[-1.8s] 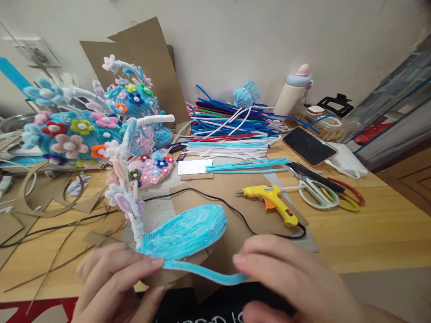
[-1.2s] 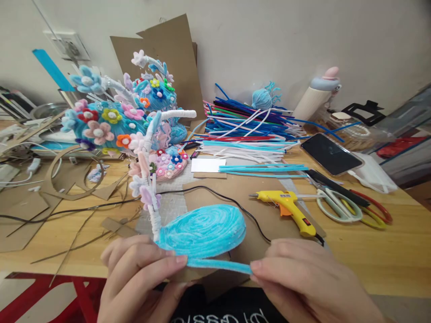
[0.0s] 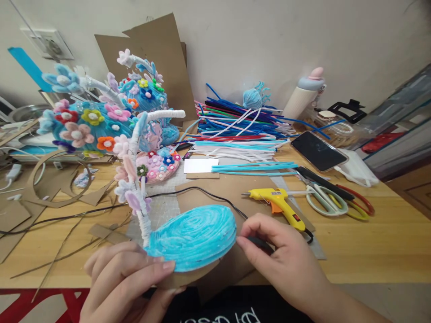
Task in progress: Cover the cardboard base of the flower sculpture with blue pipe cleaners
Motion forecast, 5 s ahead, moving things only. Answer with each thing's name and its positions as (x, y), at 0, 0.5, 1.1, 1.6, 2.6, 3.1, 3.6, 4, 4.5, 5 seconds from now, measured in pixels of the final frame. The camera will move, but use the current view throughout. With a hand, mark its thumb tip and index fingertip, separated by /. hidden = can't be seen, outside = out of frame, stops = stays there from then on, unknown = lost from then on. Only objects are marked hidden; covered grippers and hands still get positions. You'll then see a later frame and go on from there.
flower sculpture with round blue base and white stem: (191, 237) (189, 235) (192, 239) (221, 269) (219, 271) (221, 268) (220, 269) (218, 270) stops
light blue pipe cleaner: (219, 255) (219, 244) (218, 255) hidden hidden hidden hidden hidden hidden hidden
left hand: (163, 268)/(167, 269) (162, 272)/(164, 265) (162, 258)/(170, 261) (211, 310)/(195, 296) (202, 311)/(203, 306) (206, 321)/(200, 302) outside/(210, 296) (166, 304)/(171, 318) outside (110, 239)/(130, 263)
right hand: (241, 236)/(242, 246) (235, 222)/(231, 214) (235, 229)/(220, 219) (270, 270)/(252, 253) (266, 273)/(249, 257) stops

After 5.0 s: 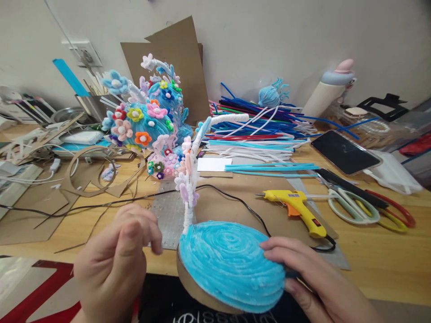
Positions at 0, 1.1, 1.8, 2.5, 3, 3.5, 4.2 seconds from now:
flower sculpture with round blue base and white stem: (230, 263) (230, 261) (234, 238) (236, 245) (256, 256) (252, 239) (260, 264)
left hand: (139, 224)/(155, 247) (171, 227)/(182, 245) (220, 250)/(231, 240) (215, 250)/(230, 227) (227, 256)/(255, 260) (217, 253)/(255, 252) (255, 264)/(247, 266)
right hand: (281, 274)/(261, 256) (281, 273)/(263, 254) (263, 243)/(248, 236) (277, 256)/(259, 242) (300, 262)/(282, 258) (282, 248)/(265, 236) (275, 269)/(260, 259)

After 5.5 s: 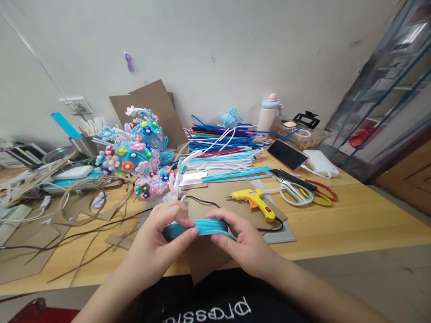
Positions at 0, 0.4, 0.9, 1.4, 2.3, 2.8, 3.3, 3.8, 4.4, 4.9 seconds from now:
flower sculpture with round blue base and white stem: (199, 228) (197, 229) (197, 231) (197, 233) (195, 234) (192, 230) (200, 216) (202, 217) (204, 221) (204, 222)
light blue pipe cleaner: (224, 234) (221, 238) (211, 255) (225, 253) (239, 273) (238, 263) (251, 232) (249, 226) (259, 236) (265, 229)
scissors with pale green handles: (290, 187) (290, 187) (290, 187) (290, 187) (286, 186) (276, 198) (260, 216) (237, 242) (222, 231) (225, 229)
left hand: (194, 226)/(189, 228) (189, 233)/(190, 232) (189, 236)/(189, 234) (189, 237)/(190, 232) (195, 237)/(197, 229) (196, 233)/(195, 227) (205, 207)/(204, 208) (202, 207)/(202, 208) (205, 222)/(207, 220) (208, 222)/(209, 220)
right hand: (210, 235)/(205, 221) (221, 243)/(221, 243) (213, 290)/(222, 295) (215, 257)/(218, 261) (289, 189)/(291, 185) unknown

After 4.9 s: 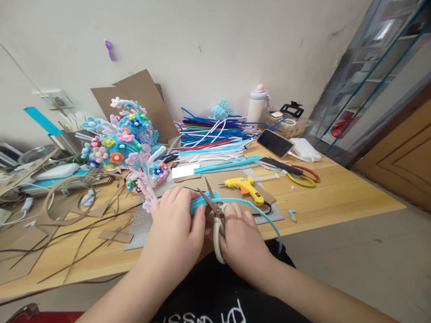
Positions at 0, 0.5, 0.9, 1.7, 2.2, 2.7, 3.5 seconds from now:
flower sculpture with round blue base and white stem: (197, 205) (197, 204) (196, 202) (193, 211) (190, 211) (190, 213) (189, 218)
light blue pipe cleaner: (254, 206) (254, 209) (247, 213) (223, 221) hidden hidden hidden
scissors with pale green handles: (218, 214) (218, 215) (219, 217) (269, 168) (264, 170) stops
left hand: (200, 204)/(202, 203) (199, 203)/(200, 204) (199, 204)/(199, 203) (174, 218)/(193, 218) (180, 214)/(186, 211) (176, 222)/(191, 226) (181, 216)/(185, 217)
right hand: (213, 223)/(219, 220) (214, 224)/(219, 223) (214, 223)/(221, 226) (261, 172)/(262, 169) (203, 217)/(195, 205) (208, 217)/(193, 209) (212, 229)/(197, 233)

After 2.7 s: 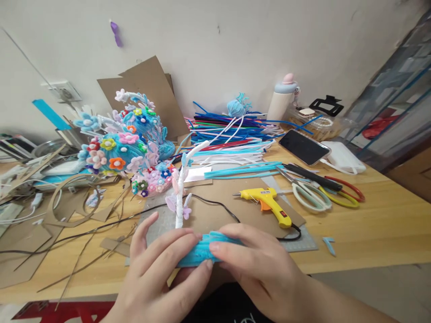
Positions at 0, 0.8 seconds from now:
flower sculpture with round blue base and white stem: (203, 249) (203, 262)
left hand: (186, 260)/(205, 268) (193, 261)/(197, 262)
right hand: (229, 260)/(209, 251) (236, 286)/(214, 285)

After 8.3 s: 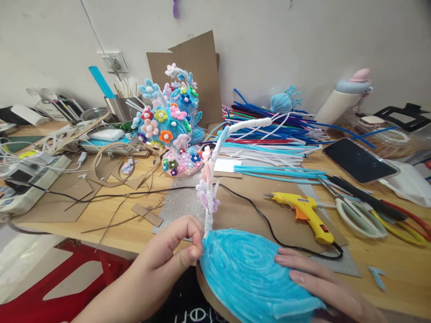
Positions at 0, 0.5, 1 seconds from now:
flower sculpture with round blue base and white stem: (251, 272) (253, 270) (256, 263)
left hand: (201, 244)/(199, 260) (172, 230)/(172, 265) (187, 227)/(189, 243)

